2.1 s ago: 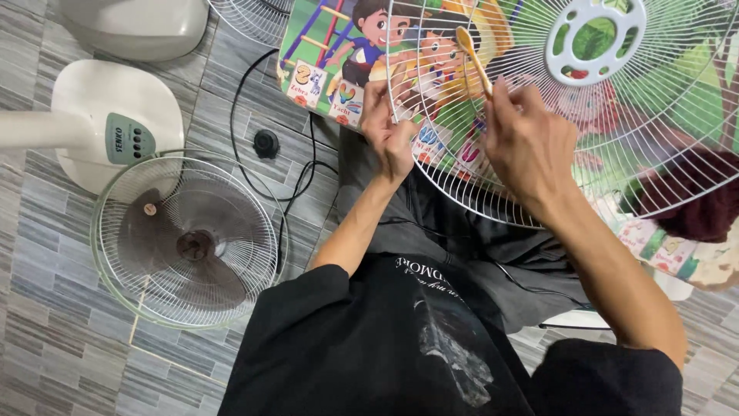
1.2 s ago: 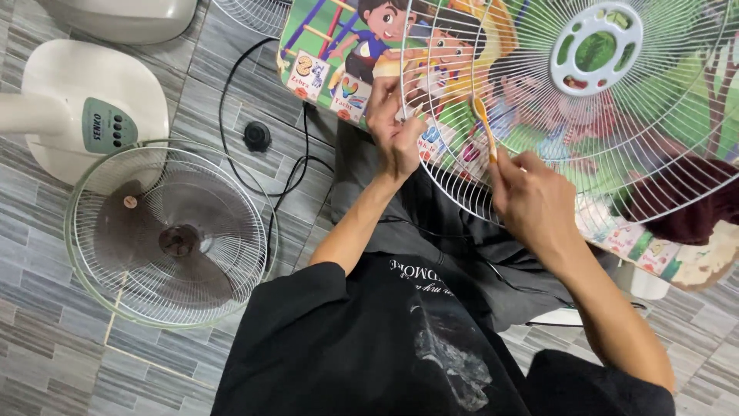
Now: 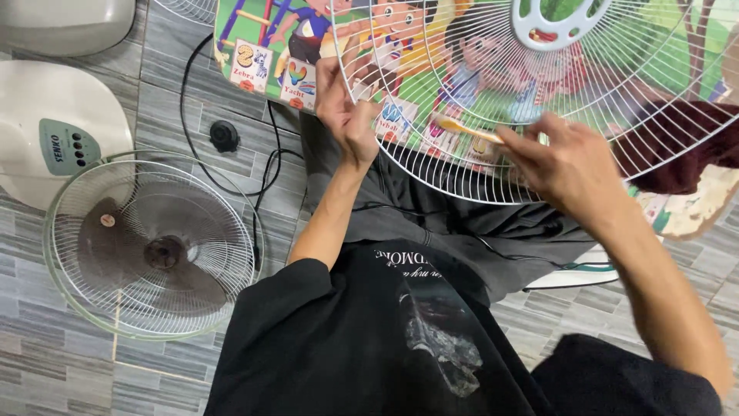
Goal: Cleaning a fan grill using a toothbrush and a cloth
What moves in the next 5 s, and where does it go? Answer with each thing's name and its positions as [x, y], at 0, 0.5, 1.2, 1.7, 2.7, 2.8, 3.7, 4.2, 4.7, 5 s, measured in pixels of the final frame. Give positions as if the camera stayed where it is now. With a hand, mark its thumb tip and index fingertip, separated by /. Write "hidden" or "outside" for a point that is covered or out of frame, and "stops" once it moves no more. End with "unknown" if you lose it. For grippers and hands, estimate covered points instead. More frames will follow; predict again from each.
white wire fan grill: [561, 12] [559, 16] [591, 17] [594, 15] outside outside outside outside outside outside
orange and white toothbrush: [483, 135] [526, 135] [524, 128] [472, 117] [487, 69] [474, 33] [452, 47] outside outside outside
left hand: [375, 110]/[364, 45] [373, 108]/[365, 50] [383, 95]/[386, 30] [381, 91]/[377, 20] [379, 97]/[375, 27] [380, 93]/[377, 25] [386, 83]/[373, 12] [383, 71]/[371, 2] [381, 71]/[377, 2] [382, 70]/outside
right hand: [513, 142]/[509, 124] [540, 144]/[542, 136] [547, 135]/[544, 127] [510, 126]/[504, 111] [520, 86]/[511, 64] [509, 62]/[507, 38] [504, 49]/[482, 30] outside outside outside

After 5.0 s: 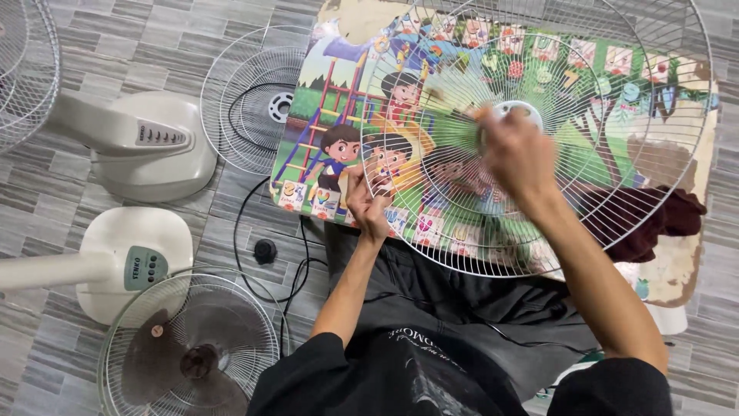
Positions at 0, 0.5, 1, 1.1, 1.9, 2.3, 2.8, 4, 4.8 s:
orange and white toothbrush: [476, 117] [488, 66] [534, 70] [518, 56] [552, 17] [511, 84] [422, 86] [469, 21] [522, 46]
right hand: [490, 115]/[485, 100] [481, 105]/[484, 88] [522, 106]/[526, 95] [509, 92]/[512, 80] [535, 40]/[536, 40] [510, 90]/[505, 82] [448, 106]/[450, 96] [483, 45]/[482, 63] [538, 70]/[536, 64]

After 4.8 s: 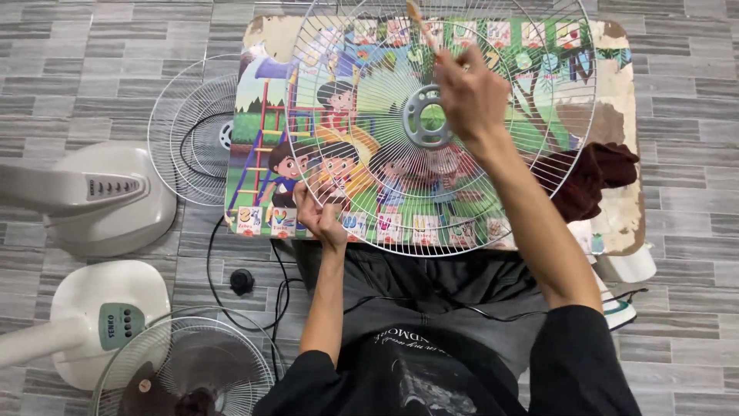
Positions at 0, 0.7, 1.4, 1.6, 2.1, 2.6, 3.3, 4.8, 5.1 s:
white wire fan grill: [433, 117] [432, 126] [437, 132] [431, 133] [402, 153] [403, 147] [398, 167] stops
orange and white toothbrush: [430, 38] [604, 54] [642, 46] [628, 32] [581, 18] [533, 122] [366, 185] [336, 229] [338, 230]
left hand: [333, 207]/[328, 178] [335, 213]/[320, 177] [323, 50]/[297, 20] outside [273, 88]/[268, 115] [285, 178]/[291, 200] [305, 203]/[303, 203] [303, 212]/[302, 203] [306, 212]/[304, 205]
right hand: [450, 57]/[447, 52] [610, 83]/[585, 95] [637, 82]/[612, 76] [625, 59]/[604, 53] [580, 50]/[570, 52] [539, 142]/[532, 156] [395, 182]/[395, 181] [346, 237]/[356, 238] [347, 237]/[358, 240]

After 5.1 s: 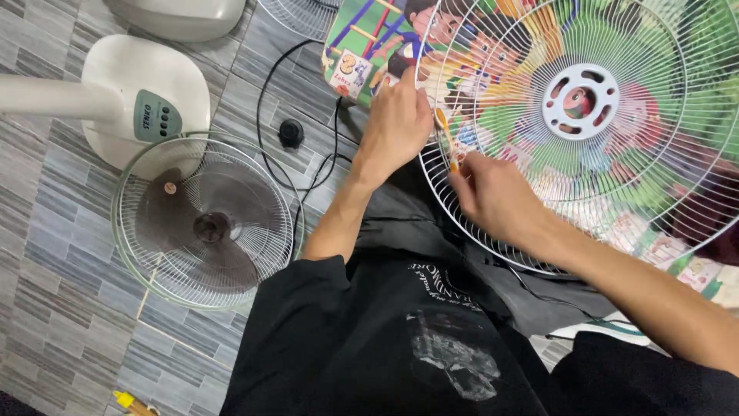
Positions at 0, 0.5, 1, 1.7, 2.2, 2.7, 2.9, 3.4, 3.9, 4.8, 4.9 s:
white wire fan grill: [580, 102] [582, 105] [581, 98] [587, 92] [583, 89] [599, 90] [598, 104] [599, 98] [603, 96] [602, 101] [599, 105]
orange and white toothbrush: [449, 143] [456, 103] [443, 135] [486, 15] [499, 77] [502, 90] [503, 115] [490, 76] [482, 80] [484, 85] [489, 94]
left hand: [419, 96]/[418, 83] [420, 103]/[419, 89] [417, 99]/[423, 83] [420, 114]/[423, 93] [423, 123]/[422, 100] [450, 101]/[422, 112] [452, 65]/[440, 28] [435, 71]/[439, 40] [434, 75]/[435, 36] [437, 79]/[439, 47] [439, 79]/[440, 46]
right hand: [457, 158]/[467, 168] [457, 139]/[463, 154] [450, 162]/[464, 170] [475, 60]/[483, 77] [500, 117]/[515, 121] [510, 110]/[521, 122] [503, 133]/[516, 148] [490, 119]/[489, 115] [485, 120]/[483, 113] [489, 125]/[486, 111] [496, 126]/[494, 119]

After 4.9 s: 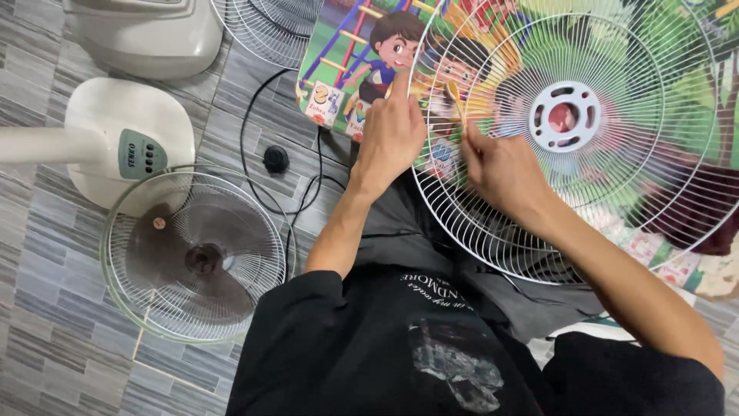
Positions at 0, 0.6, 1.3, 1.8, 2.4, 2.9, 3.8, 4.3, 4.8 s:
white wire fan grill: [563, 117] [561, 113] [569, 100] [578, 80] [573, 75] [580, 82] [577, 86] [574, 83] [576, 89]
orange and white toothbrush: [461, 112] [455, 118] outside outside outside outside [552, 2] [496, 60] [530, 20]
left hand: [411, 103]/[409, 72] [407, 106]/[404, 76] [408, 89]/[401, 72] [420, 8]/[417, 6] [415, 6]/[412, 5] [417, 5]/[415, 7] [417, 8]/[417, 5] [416, 5]/[417, 2] [414, 3]/[414, 1]
right hand: [471, 142]/[469, 135] [463, 155]/[464, 151] [536, 15]/[541, 7] [495, 29]/outside [508, 4]/outside outside/[533, 0] [534, 28]/[542, 48] [511, 83]/[515, 88] [535, 56]/[542, 65]

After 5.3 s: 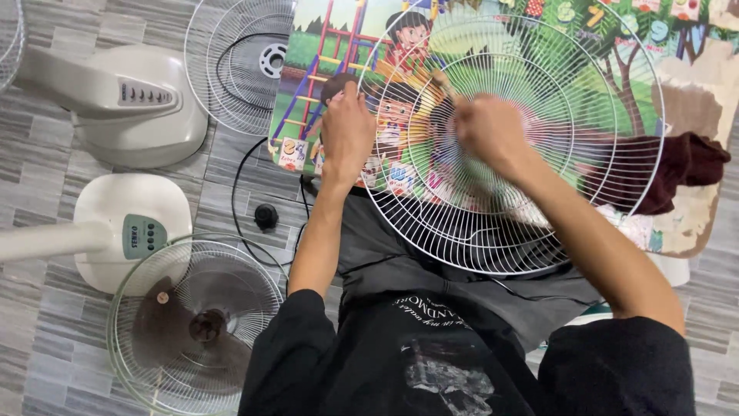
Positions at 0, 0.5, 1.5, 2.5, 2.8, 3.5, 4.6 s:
orange and white toothbrush: [451, 92] [416, 83] [576, 57] [530, 61] [504, 70] [523, 52] [593, 156]
left hand: [359, 100]/[359, 98] [360, 102]/[358, 103] [364, 98]/[360, 95] [384, 47]/[379, 48] [386, 49]/[381, 48] [387, 48]/[382, 46] [388, 49]/[385, 53]
right hand: [468, 115]/[472, 123] [444, 91]/[444, 102] [571, 70]/[575, 68] [524, 93]/[528, 92] [503, 100]/[506, 111] [535, 71]/[537, 77] [601, 169]/[604, 187]

